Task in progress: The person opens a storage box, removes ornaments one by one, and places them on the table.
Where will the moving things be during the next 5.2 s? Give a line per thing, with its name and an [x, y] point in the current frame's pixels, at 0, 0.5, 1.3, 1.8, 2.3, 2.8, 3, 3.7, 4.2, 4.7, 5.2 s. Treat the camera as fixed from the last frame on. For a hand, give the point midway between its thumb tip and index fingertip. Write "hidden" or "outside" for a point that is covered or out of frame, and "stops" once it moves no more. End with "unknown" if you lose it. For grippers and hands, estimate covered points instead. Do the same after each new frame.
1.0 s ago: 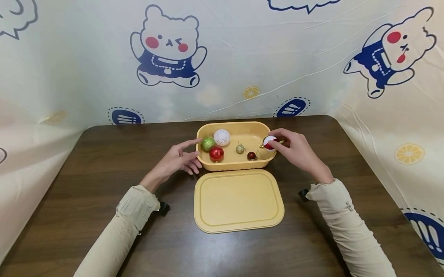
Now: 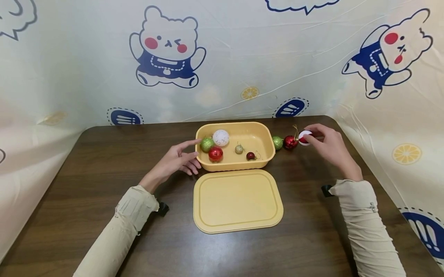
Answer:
red and white ball ornament: [305, 138] [309, 143] [304, 148] stops
right hand: [298, 133] [302, 139] [297, 143] [297, 141] [294, 137] [284, 137] [272, 138] [232, 140] [211, 149] [209, 152] [210, 154]

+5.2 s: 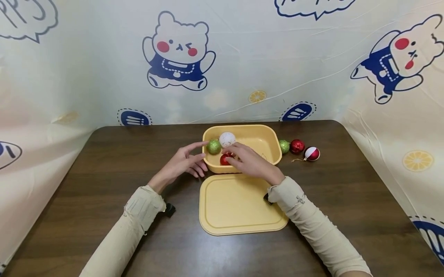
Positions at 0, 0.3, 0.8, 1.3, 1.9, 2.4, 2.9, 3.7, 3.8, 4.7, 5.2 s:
shiny red ball ornament: [227, 159] [228, 160] [229, 160] [229, 157] [234, 153] [244, 153] [252, 151] [269, 147] [272, 147] [289, 146] [295, 151]
right hand: [217, 156] [219, 158] [220, 158] [219, 153] [225, 150] [237, 150] [245, 148] [263, 144] [267, 144] [284, 142] [289, 148]

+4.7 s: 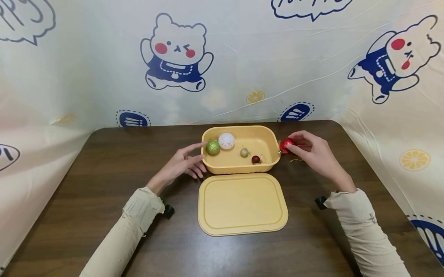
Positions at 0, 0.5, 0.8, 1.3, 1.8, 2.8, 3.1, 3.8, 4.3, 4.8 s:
shiny red ball ornament: [287, 146] [293, 151] [293, 154] [292, 157] [294, 163] [294, 159] stops
right hand: [282, 143] [287, 148] [285, 152] [284, 154] [287, 151] [274, 148] [260, 145] [229, 140] [218, 140] [219, 143]

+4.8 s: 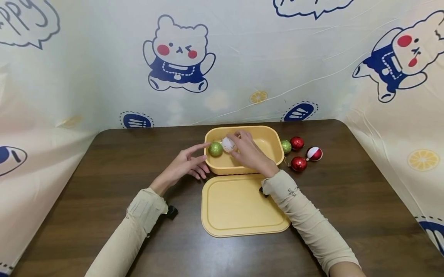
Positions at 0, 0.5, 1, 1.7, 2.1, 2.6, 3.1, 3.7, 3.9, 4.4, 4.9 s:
white speckled ball ornament: [229, 144] [230, 146] [231, 145] [237, 142] [238, 141] [248, 143] [254, 142] [275, 147] [287, 148] [316, 153] [317, 165]
right hand: [221, 143] [221, 145] [221, 145] [228, 141] [229, 140] [238, 142] [245, 141] [266, 148] [279, 148] [310, 151] [308, 162]

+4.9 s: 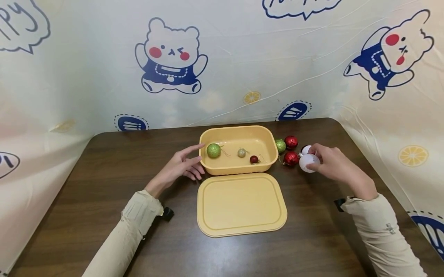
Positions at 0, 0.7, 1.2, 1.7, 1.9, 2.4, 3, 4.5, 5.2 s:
white speckled ball ornament: [309, 163] [301, 161] stops
right hand: [301, 161] [295, 158] [297, 155] [281, 148] [267, 146] [242, 145] [222, 147] [207, 155] [204, 154]

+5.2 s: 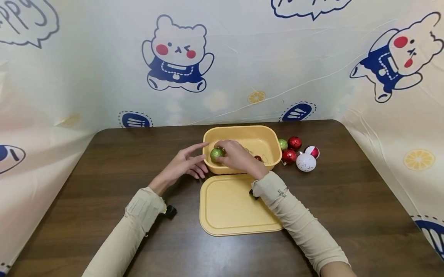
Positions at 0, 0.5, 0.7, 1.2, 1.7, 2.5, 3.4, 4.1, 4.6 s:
green glitter ball ornament: [217, 155] [217, 152] [220, 148] [225, 140] [230, 140] [239, 143] [255, 149] [278, 142] [302, 134]
right hand: [208, 153] [209, 150] [211, 146] [217, 138] [221, 139] [229, 143] [246, 150] [269, 143] [295, 134]

